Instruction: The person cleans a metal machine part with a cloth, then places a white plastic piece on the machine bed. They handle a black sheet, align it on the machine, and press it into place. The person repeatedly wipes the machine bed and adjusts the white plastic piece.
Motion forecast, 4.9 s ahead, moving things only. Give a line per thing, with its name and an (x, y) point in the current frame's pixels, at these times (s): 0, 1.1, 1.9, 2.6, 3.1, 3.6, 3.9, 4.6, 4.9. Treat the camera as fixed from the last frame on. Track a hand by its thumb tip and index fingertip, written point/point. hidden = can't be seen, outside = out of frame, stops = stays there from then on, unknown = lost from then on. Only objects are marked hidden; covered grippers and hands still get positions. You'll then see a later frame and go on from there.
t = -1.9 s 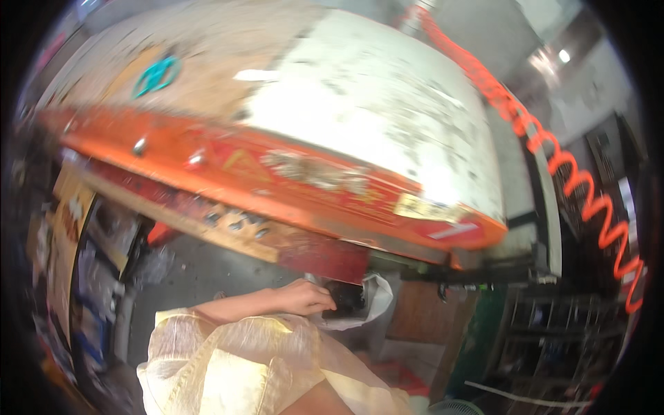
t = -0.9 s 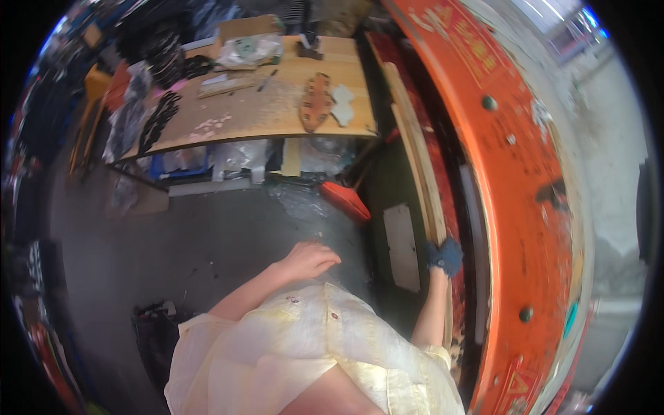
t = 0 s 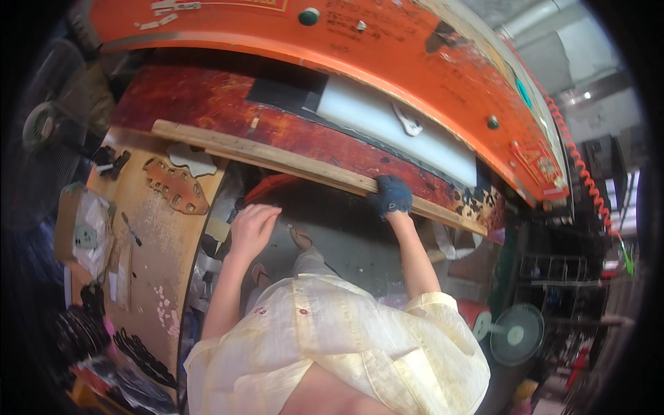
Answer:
red sliding press table with wooden rail: (322, 150) (342, 210) stops
pile of small black scraps: (472, 200) (480, 198) (481, 207) (490, 203) stops
left hand: (274, 216)/(276, 212) (309, 187)/(310, 183) (413, 207)/(416, 203) (380, 196)/(384, 194) (373, 186)/(377, 183) (378, 163)/(376, 156) (381, 164)/(385, 153) (323, 329)/(322, 323) (336, 336)/(333, 330)
right hand: (370, 195)/(378, 180) (460, 213)/(463, 214) (478, 203)/(479, 200) (431, 212)/(433, 214) (469, 256)/(469, 258) (291, 387)/(285, 387) (305, 384)/(300, 383) (350, 379)/(346, 378) (364, 378)/(364, 374)

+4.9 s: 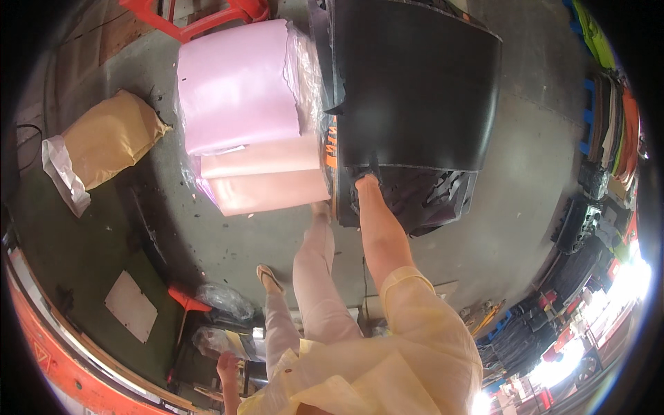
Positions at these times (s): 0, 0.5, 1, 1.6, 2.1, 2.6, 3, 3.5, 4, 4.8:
black leather sheet: (415, 88) (476, 74) (511, 335) (80, 363) (187, 367) (160, 351) (183, 342) (154, 387) (152, 382) (159, 376)
red sliding press table with wooden rail: (78, 342) (78, 342) (78, 342) (78, 342) (78, 342) (78, 342) (78, 342) (130, 362) (143, 349) (150, 316)
left hand: (232, 355)/(230, 351) (241, 334)/(243, 328) (215, 350)/(200, 339) (149, 388)/(139, 371) (222, 358)/(219, 344) (212, 395)/(208, 393) (188, 406)/(182, 404) (173, 394)/(169, 392) (164, 389)/(158, 385) (176, 383)/(172, 380)
right hand: (369, 162)/(361, 159) (515, 184)/(504, 178) unknown

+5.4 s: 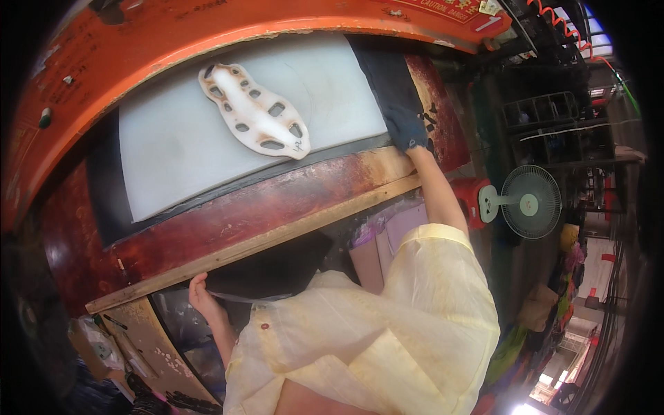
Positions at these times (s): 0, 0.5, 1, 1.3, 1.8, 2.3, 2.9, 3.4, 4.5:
white perforated cutting die: (252, 112) (252, 112) (252, 112) (252, 112) (252, 112) (252, 112) (252, 112) (245, 103) (409, 123)
black leather sheet: (268, 270) (267, 271) (262, 271) (263, 271) (263, 268) (258, 274) (259, 280) (261, 277) (259, 292)
pile of small black scraps: (427, 127) (434, 135) (432, 127) (437, 136) (433, 135) (418, 147) (436, 146) (443, 153) (443, 153)
left hand: (200, 281)/(204, 276) (198, 283)/(201, 273) (200, 284)/(202, 274) (200, 284)/(203, 274) (200, 281)/(203, 272) (197, 287)/(199, 277) (202, 289)/(203, 281) (213, 290)/(213, 282) (221, 314)/(223, 307)
right hand: (390, 123)/(390, 112) (388, 150)/(387, 147) (408, 136)/(407, 129) (390, 139)/(388, 132) (403, 146)/(404, 140) (411, 94)/(409, 88) (386, 110)/(389, 98) (230, 136)/(248, 87) (409, 138)/(407, 125)

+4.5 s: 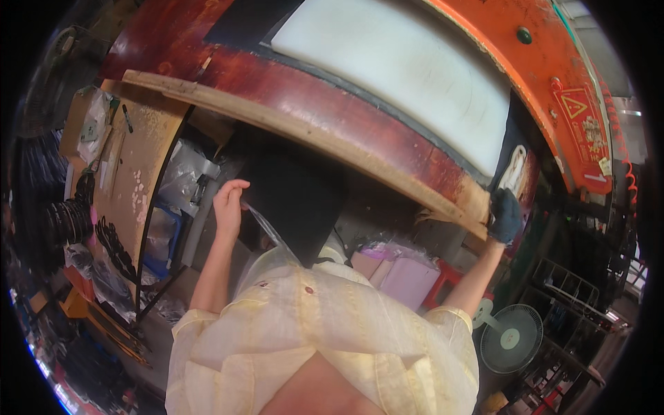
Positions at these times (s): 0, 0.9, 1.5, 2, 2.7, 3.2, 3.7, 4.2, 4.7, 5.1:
white perforated cutting die: (509, 185) (526, 138) stops
black leather sheet: (290, 202) (231, 282) (252, 307) (312, 296) (303, 204) (382, 168) (445, 84) (407, 41) (397, 52) (389, 32)
left hand: (238, 189)/(247, 185) (192, 361)/(199, 368) (217, 349)/(240, 334) (188, 283)/(202, 272) (167, 206)/(189, 182) unknown
right hand: (498, 197)/(502, 188) (320, 217)/(305, 223) (370, 236)/(356, 236) (474, 276)/(474, 264) (462, 270)/(457, 255) (552, 259)/(562, 226) (476, 208)/(474, 199) (511, 138)/(508, 135) (478, 174)/(478, 177) (469, 155)/(464, 159)

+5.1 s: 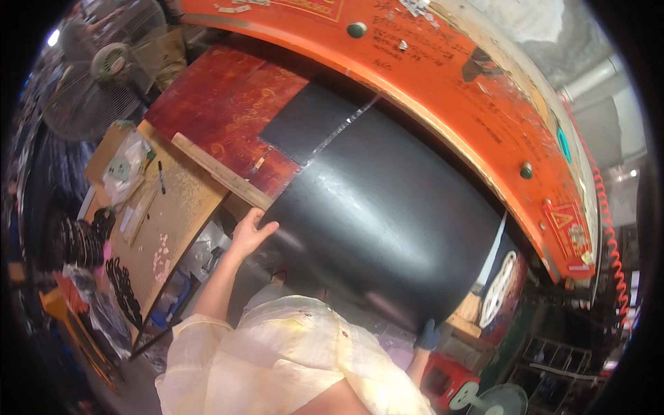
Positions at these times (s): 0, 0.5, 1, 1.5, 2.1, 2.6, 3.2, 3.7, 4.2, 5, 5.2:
white perforated cutting die: (498, 288) (498, 288) (498, 288) (498, 288) (498, 288) (494, 282) (488, 267) (401, 148) (394, 132) stops
black leather sheet: (379, 218) (405, 214) (414, 216) (428, 194) (438, 205) (437, 190) stops
red sliding press table with wooden rail: (249, 166) (249, 166) (249, 166) (249, 166) (249, 166) (249, 166) (249, 166) (318, 201) (328, 179) (402, 145) (406, 144)
left hand: (273, 222)/(265, 217) (343, 126)/(335, 109) (291, 188)/(288, 179) (347, 145)/(335, 125) (319, 163)/(317, 143) (301, 201)/(302, 197) (314, 206)/(314, 204) (325, 217)/(324, 217) (339, 213)/(335, 208) (372, 152)/(373, 136) (373, 146)/(375, 135)
right hand: (432, 319)/(431, 316) (501, 233)/(508, 240) (454, 292)/(454, 292) (492, 233)/(491, 242) (486, 258)/(502, 261) (478, 289)/(501, 284) (483, 279)/(492, 261) (379, 151)/(408, 143) (419, 145)/(424, 147) (409, 222)/(404, 224) (378, 246)/(376, 250)

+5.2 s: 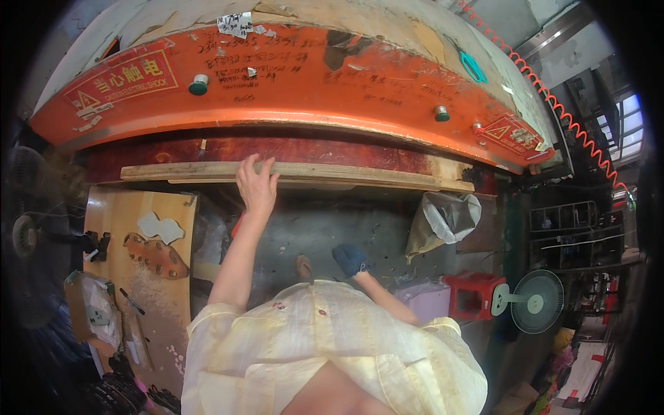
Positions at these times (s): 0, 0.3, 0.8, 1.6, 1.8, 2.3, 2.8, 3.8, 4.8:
white perforated cutting die: (287, 155) (287, 155) (287, 155) (287, 155) (287, 155) (287, 155) (287, 155) (321, 185) (413, 212)
black leather sheet: (361, 184) (361, 184) (361, 184) (361, 184) (361, 184) (361, 184) (361, 184) (372, 191) (337, 188)
red sliding press table with wooden rail: (306, 158) (297, 155) (288, 158) (310, 161) (307, 173) (287, 210) (278, 274) (300, 293) (300, 293)
left hand: (277, 174)/(272, 164) (294, 232)/(294, 230) (254, 174)/(248, 152) (249, 190)/(238, 163) (245, 202)/(236, 176) (250, 245)/(240, 225) (250, 281)/(245, 285) (284, 263)/(283, 253) (266, 228)/(269, 220)
right hand: (336, 251)/(336, 253) (325, 264)/(327, 262) (361, 188)/(366, 179) (365, 178)/(368, 174) (363, 189)/(366, 185) (368, 228)/(370, 225) (305, 217)/(327, 188) (309, 194)/(315, 161) (416, 225)/(409, 199)

